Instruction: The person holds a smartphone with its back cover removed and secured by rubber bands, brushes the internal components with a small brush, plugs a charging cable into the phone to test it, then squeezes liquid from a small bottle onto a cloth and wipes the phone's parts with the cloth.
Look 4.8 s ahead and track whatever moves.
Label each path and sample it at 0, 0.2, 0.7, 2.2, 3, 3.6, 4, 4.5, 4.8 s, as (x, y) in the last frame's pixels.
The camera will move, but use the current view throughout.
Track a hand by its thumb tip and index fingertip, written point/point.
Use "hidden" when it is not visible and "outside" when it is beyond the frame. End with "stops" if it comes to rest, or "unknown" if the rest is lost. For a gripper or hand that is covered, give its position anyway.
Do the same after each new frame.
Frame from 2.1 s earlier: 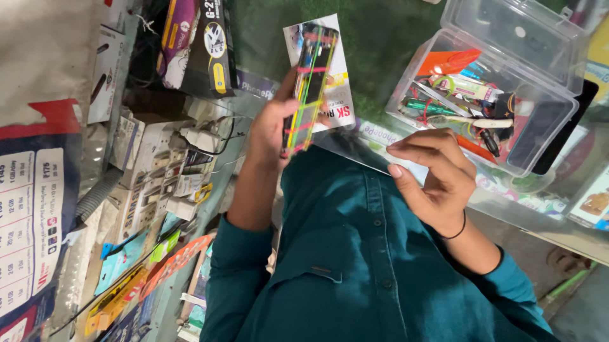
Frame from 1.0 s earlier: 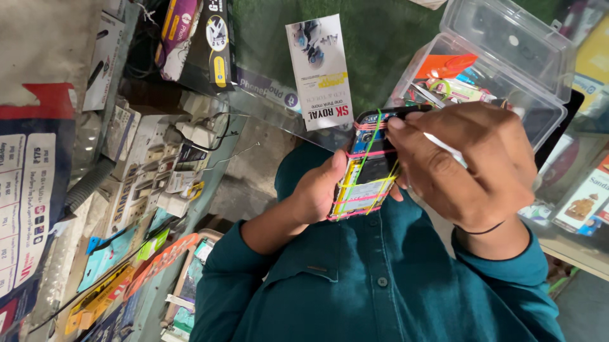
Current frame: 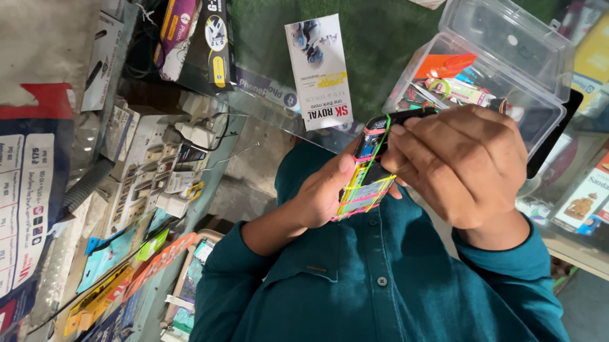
opened smartphone wrapped in rubber bands: (369, 167) (368, 167) (360, 162) (387, 158) (386, 157) (344, 64) (313, 30) (295, 9) (277, 4)
left hand: (345, 156)/(387, 132) (340, 150)/(393, 154) (322, 141)/(385, 158) (345, 132)/(416, 121) (345, 131)/(417, 122) (312, 51)/(371, 50) (275, 13)/(330, 1) outside outside
right hand: (383, 147)/(398, 128) (382, 139)/(393, 126) (368, 98)/(365, 93) outside outside outside (336, 82)/(364, 52) (322, 44)/(313, 10) (295, 83)/(312, 8)

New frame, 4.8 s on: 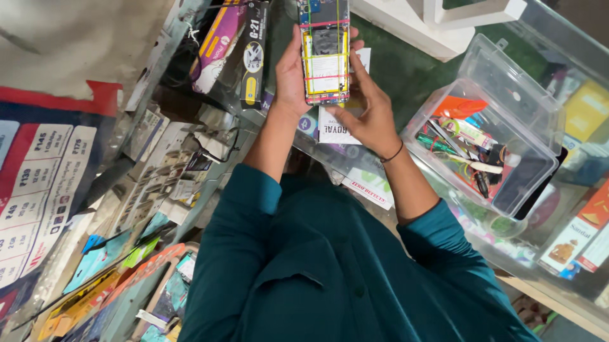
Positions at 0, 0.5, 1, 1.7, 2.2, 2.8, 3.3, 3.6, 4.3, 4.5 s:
opened smartphone wrapped in rubber bands: (325, 43) (321, 41) (329, 46) (359, 52) (357, 57) (357, 58) (341, 66) (341, 64) stops
left hand: (291, 24)/(344, 18) (288, 20)/(340, 14) (298, 23)/(354, 23) (336, 113)/(331, 76) (333, 119)/(329, 85) (336, 121)/(326, 86) (305, 39)/(365, 42) (309, 36)/(367, 39) stops
right hand: (329, 110)/(355, 50) (332, 105)/(345, 63) (343, 84)/(348, 60) (351, 80)/(360, 64) (350, 84)/(359, 67) (349, 85)/(358, 69) (337, 94)/(344, 74) (339, 95)/(351, 62) (502, 141)/(507, 138) (467, 142)/(472, 129)

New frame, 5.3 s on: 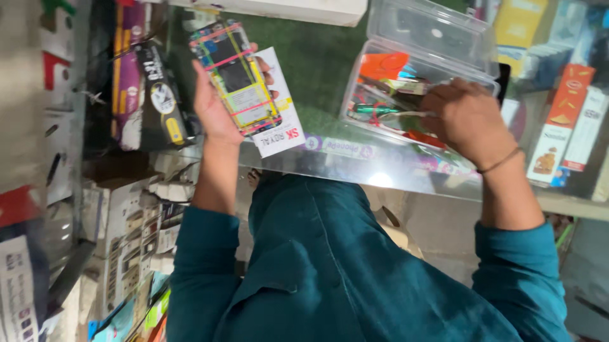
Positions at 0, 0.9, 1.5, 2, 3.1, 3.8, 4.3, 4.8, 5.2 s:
opened smartphone wrapped in rubber bands: (236, 77) (233, 89) (232, 93) (234, 91) (230, 96) (221, 103) stops
small white toothbrush: (421, 114) (255, 84) (260, 81) (260, 78) (247, 18) (221, 37) (241, 27) (260, 19) (265, 18)
left hand: (191, 63)/(252, 47) (193, 76)/(242, 64) (191, 79)/(243, 76) (193, 77)/(247, 70) (187, 78)/(245, 72) (184, 82)/(244, 82) (177, 85)/(239, 71) stops
right hand: (423, 122)/(425, 111) (245, 93)/(251, 90) (247, 92)/(252, 91) (250, 88)/(255, 87) (219, 38)/(223, 38) (191, 59)/(188, 53) (232, 14)/(244, 22) (224, 44)/(223, 31) (222, 35)/(229, 22)

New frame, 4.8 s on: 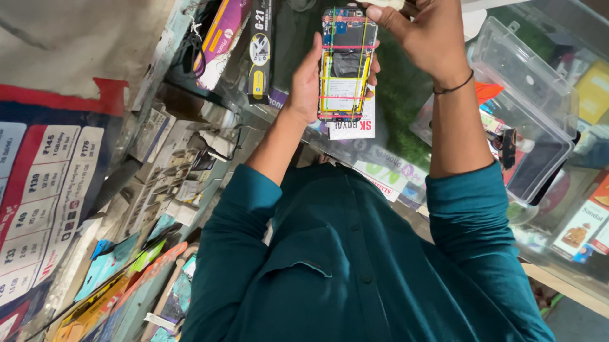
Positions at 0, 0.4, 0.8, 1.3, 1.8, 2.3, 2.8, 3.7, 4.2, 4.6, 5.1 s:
opened smartphone wrapped in rubber bands: (346, 64) (345, 65) (336, 55) (341, 58) (347, 64) stops
small white toothbrush: (400, 5) (408, 5) (387, 122) (399, 84) (367, 47) (364, 47) (372, 50) (367, 48) (368, 49) (372, 44) (411, 15)
left hand: (313, 34)/(374, 43) (314, 35)/(374, 43) (301, 28)/(363, 29) (307, 30)/(368, 32) (316, 31)/(364, 41) (317, 31)/(367, 42) (316, 30)/(369, 44) (316, 31)/(367, 42) (316, 30)/(369, 41) (318, 29)/(370, 43) (321, 31)/(376, 41)
right hand: (375, 13)/(379, 0) (382, 3)/outside (363, 117)/(377, 111) (390, 88)/(393, 87) (369, 53)/(370, 45) (371, 52)/(372, 44) (372, 55)/(376, 50) (369, 52)/(372, 46) (372, 53)/(374, 44) (373, 52)/(374, 45) (380, 28)/(400, 21)

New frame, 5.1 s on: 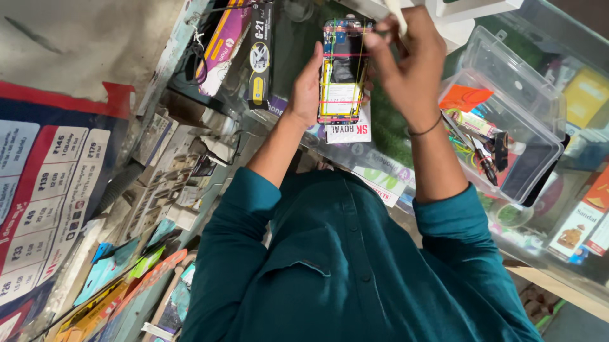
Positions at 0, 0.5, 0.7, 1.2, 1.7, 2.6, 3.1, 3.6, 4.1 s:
opened smartphone wrapped in rubber bands: (344, 71) (338, 68) (337, 67) (336, 66) (333, 66) (334, 60) stops
small white toothbrush: (402, 23) (390, 53) (380, 106) (467, 130) (465, 134) stops
left hand: (318, 38)/(370, 47) (308, 37)/(363, 45) (306, 40)/(362, 43) (306, 40)/(362, 42) (298, 43)/(355, 41) (300, 46)/(346, 39) (322, 63)/(329, 58) (328, 80)/(330, 50) (331, 77)/(332, 54)
right hand: (373, 34)/(391, 28) (385, 58)/(378, 50) (374, 114)/(372, 110) (464, 137)/(472, 131) (338, 106)/(364, 86) (345, 81)/(348, 70) stops

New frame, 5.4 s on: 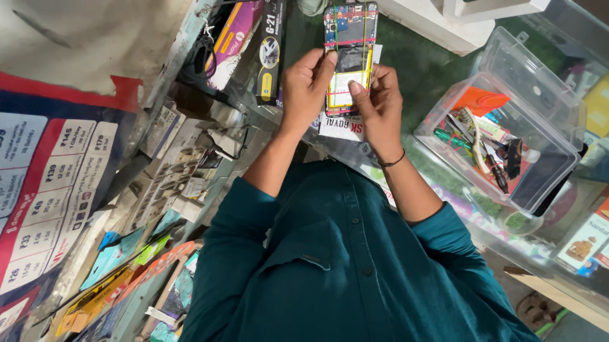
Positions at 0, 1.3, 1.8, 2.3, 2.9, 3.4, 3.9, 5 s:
opened smartphone wrapped in rubber bands: (349, 59) (350, 58) (348, 56) (351, 57) (351, 57) (351, 56) (352, 56) (336, 60)
left hand: (334, 57)/(338, 61) (335, 101)/(341, 69) (335, 123)/(312, 54) (338, 120)/(320, 54) (336, 120)/(320, 54) (338, 120)/(322, 54) (339, 122)/(321, 53) (314, 53)/(354, 44)
right hand: (354, 83)/(362, 70) (369, 80)/(366, 70) (365, 81)/(365, 70) (364, 81)/(367, 70) (365, 80)/(368, 70) (366, 80)/(367, 69) (365, 81)/(368, 69) (358, 98)/(374, 76)

